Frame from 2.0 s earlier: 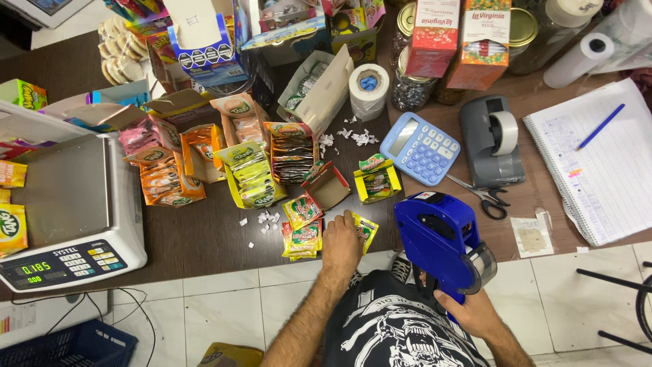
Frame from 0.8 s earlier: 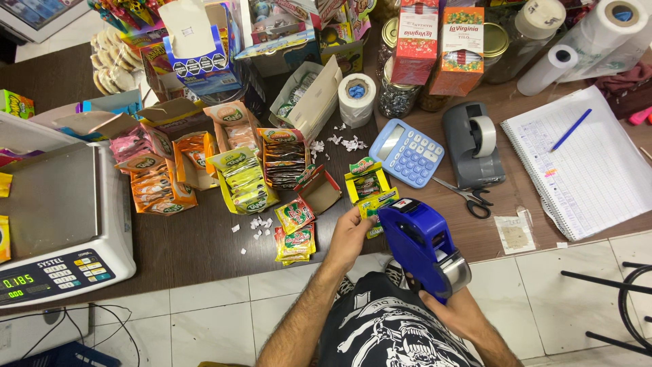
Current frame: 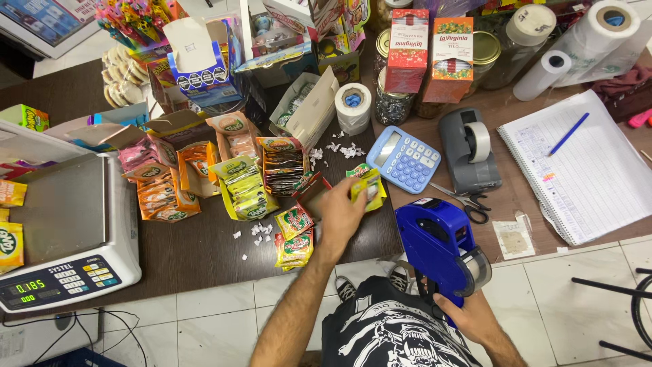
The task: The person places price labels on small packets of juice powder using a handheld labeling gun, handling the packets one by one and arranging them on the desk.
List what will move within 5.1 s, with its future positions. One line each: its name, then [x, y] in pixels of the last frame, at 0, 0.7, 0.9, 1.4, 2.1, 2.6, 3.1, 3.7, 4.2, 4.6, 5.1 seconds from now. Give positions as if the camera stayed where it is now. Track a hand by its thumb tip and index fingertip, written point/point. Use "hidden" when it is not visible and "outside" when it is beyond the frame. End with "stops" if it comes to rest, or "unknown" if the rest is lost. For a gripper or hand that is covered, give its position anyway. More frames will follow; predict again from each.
blue labeling gun: [440, 248] [443, 248] [443, 247] [443, 249] [441, 248] [440, 246] [443, 248] [441, 246] [446, 249] [437, 248] [404, 260]
left hand: [364, 192]/[361, 180] [380, 197]/[367, 197] [365, 199]/[375, 186] [367, 195]/[372, 186] [351, 188]/[354, 154] [354, 183]/[366, 155] [346, 176]/[366, 145] [348, 195]/[361, 155] [359, 185]/[361, 164] [353, 228]/[345, 217] [312, 248]/[278, 236]
right hand: [435, 293]/[425, 280] [439, 295]/[429, 279] [439, 293]/[428, 279] [439, 295]/[428, 282] [438, 295]/[429, 280] [437, 293]/[428, 278] [438, 294]/[430, 282] [438, 292]/[432, 277] [444, 296]/[435, 280] [439, 296]/[432, 279] [411, 308]/[399, 293]

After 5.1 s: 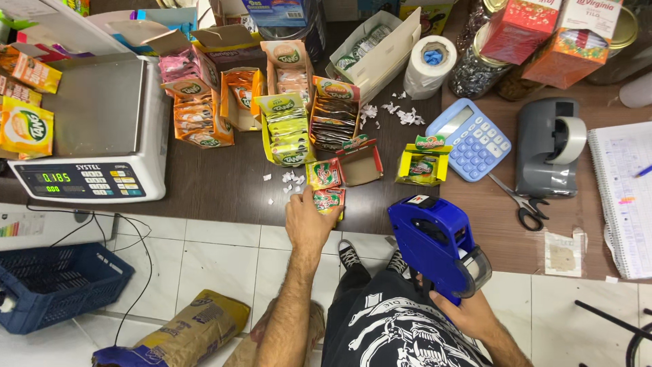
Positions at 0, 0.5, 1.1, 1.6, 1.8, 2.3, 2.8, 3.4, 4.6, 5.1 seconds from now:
blue labeling gun: [437, 245] [415, 242] [398, 231] [414, 239] [424, 249] [441, 246] [455, 241] [453, 239] [429, 232] [421, 228]
small red display box: [360, 163] [360, 163] [360, 163] [360, 163] [360, 163] [360, 163] [373, 158] stops
red and yellow juice packet: [327, 201] [315, 198] [327, 197] [362, 184] [360, 190] [363, 155] [368, 151] [369, 159] stops
red and yellow juice packet: [324, 173] [324, 173] [324, 173] [324, 173] [324, 173] [324, 173] [324, 173] [332, 170] [348, 190] [377, 190]
left hand: [342, 208]/[309, 187] [312, 197]/[300, 176] [327, 204]/[319, 211] [356, 191]/[351, 198] [361, 190]/[360, 178] [366, 156]/[362, 150] [369, 161]/[370, 156] [325, 158]/[320, 154] [344, 196]/[348, 188] [381, 197]/[387, 196]
right hand: [432, 293]/[422, 276] [400, 288]/[395, 272] [385, 278]/[379, 261] [411, 284]/[413, 279] [415, 295]/[411, 278] [429, 291]/[424, 274] [441, 286]/[437, 268] [441, 283]/[436, 266] [418, 279]/[413, 263] [416, 273]/[410, 262]

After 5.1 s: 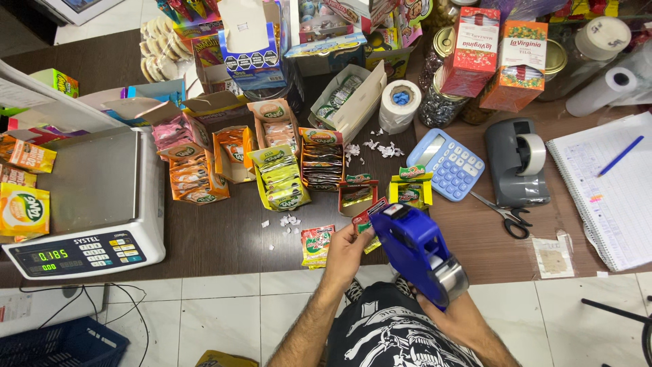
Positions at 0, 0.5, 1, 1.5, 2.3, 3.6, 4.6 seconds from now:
blue labeling gun: [417, 252] [438, 260] [449, 257] [448, 258] [449, 257] [401, 252] [441, 255]
red and yellow juice packet: [370, 222] [356, 211] [353, 183] [352, 187] [348, 194] [348, 194] hidden
red and yellow juice packet: [317, 244] [317, 244] [317, 244] [317, 244] [317, 244] [353, 226] [347, 189]
left hand: [375, 229]/[380, 227] [359, 210]/[357, 208] [347, 201]/[353, 197] [351, 197]/[348, 197] [345, 189]/[337, 184] [358, 238]/[365, 226] [351, 202]/[345, 200]
right hand: [420, 297]/[412, 286] [439, 306]/[431, 291] [445, 304]/[437, 287] [445, 304]/[437, 286] [446, 304]/[438, 287] [410, 297]/[412, 296] [440, 303]/[432, 286]

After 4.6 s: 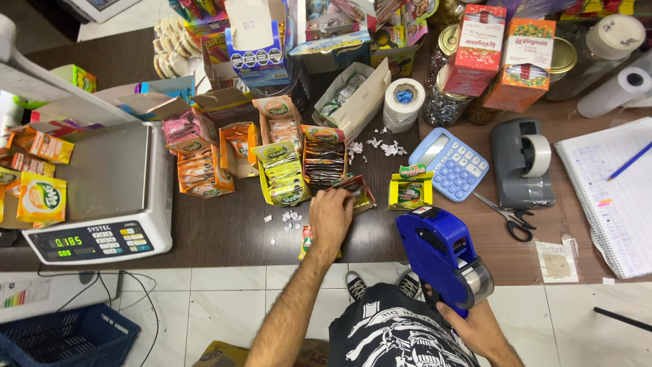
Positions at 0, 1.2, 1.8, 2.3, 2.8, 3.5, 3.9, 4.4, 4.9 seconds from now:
blue labeling gun: [442, 257] [390, 261] [384, 254] [420, 255] [443, 256] [449, 256] [447, 256] [442, 256] [440, 260]
red and yellow juice packet: [308, 240] [316, 242] [332, 245] [348, 228] [351, 227] [351, 192] stops
left hand: [353, 201]/[348, 198] [316, 244]/[299, 231] [337, 237]/[346, 235] [338, 224]/[344, 225] [351, 218]/[346, 213] [351, 200]/[351, 199] [359, 221]/[364, 212] [357, 219]/[357, 204] [353, 213]/[354, 198]
right hand: [439, 304]/[432, 287] [400, 304]/[393, 294] [388, 294]/[382, 286] [420, 307]/[417, 288] [439, 307]/[438, 299] [444, 306]/[445, 290] [441, 306]/[435, 286] [439, 305]/[431, 286] [439, 310]/[433, 292]

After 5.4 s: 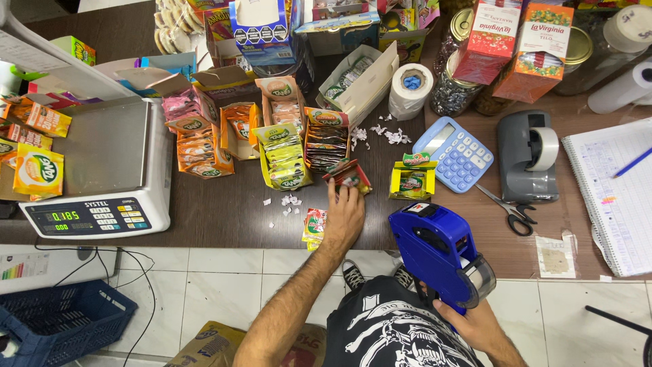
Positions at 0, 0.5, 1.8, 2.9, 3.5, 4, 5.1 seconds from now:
blue labeling gun: [439, 254] [421, 250] [400, 249] [413, 254] [444, 253] [444, 253] [418, 250]
red and yellow juice packet: [315, 224] [324, 226] [349, 223] [359, 219] [359, 218] [349, 178] [349, 188]
left hand: [356, 204]/[358, 193] [331, 240]/[304, 222] [355, 239]/[355, 225] [346, 223]/[350, 234] [347, 214]/[355, 219] [348, 193]/[347, 186] [332, 238]/[306, 221]
right hand: [436, 303]/[428, 284] [421, 298]/[412, 282] [407, 297]/[404, 275] [414, 303]/[407, 283] [436, 299]/[427, 283] [436, 299]/[428, 283] [420, 299]/[411, 282]

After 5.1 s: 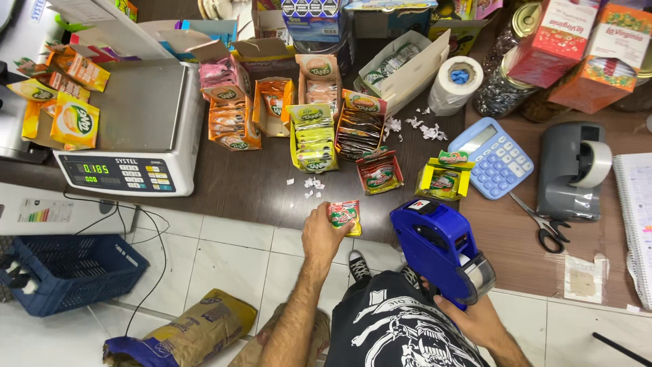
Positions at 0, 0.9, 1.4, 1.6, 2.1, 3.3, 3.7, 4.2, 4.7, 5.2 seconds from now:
blue labeling gun: [440, 250] [418, 246] [449, 260] [457, 260] [466, 256] [464, 262] [465, 264] [431, 253] [399, 248] [410, 266]
red and yellow juice packet: [343, 216] [377, 213] [386, 208] [395, 212] [384, 173] [385, 166] [386, 167] [381, 172] stops
red and yellow juice packet: hidden [333, 215] [333, 215] [333, 215] [333, 215] [333, 215] [333, 215] [335, 216] [354, 207] [352, 206]
left hand: [352, 225]/[328, 205] [376, 221]/[383, 206] [378, 208]/[377, 200] [384, 206]/[384, 200] [372, 180]/[378, 163] [377, 175]/[389, 159] [388, 181]/[387, 180] [345, 225]/[317, 206] [359, 228]/[365, 206] [349, 222]/[356, 207]
right hand: [436, 298]/[428, 280] [417, 289]/[413, 278] [440, 306]/[432, 287] [446, 304]/[440, 286] [456, 304]/[450, 286] [457, 307]/[452, 290] [457, 309]/[450, 291] [432, 299]/[423, 283] [398, 289]/[394, 278] [397, 309]/[397, 290]

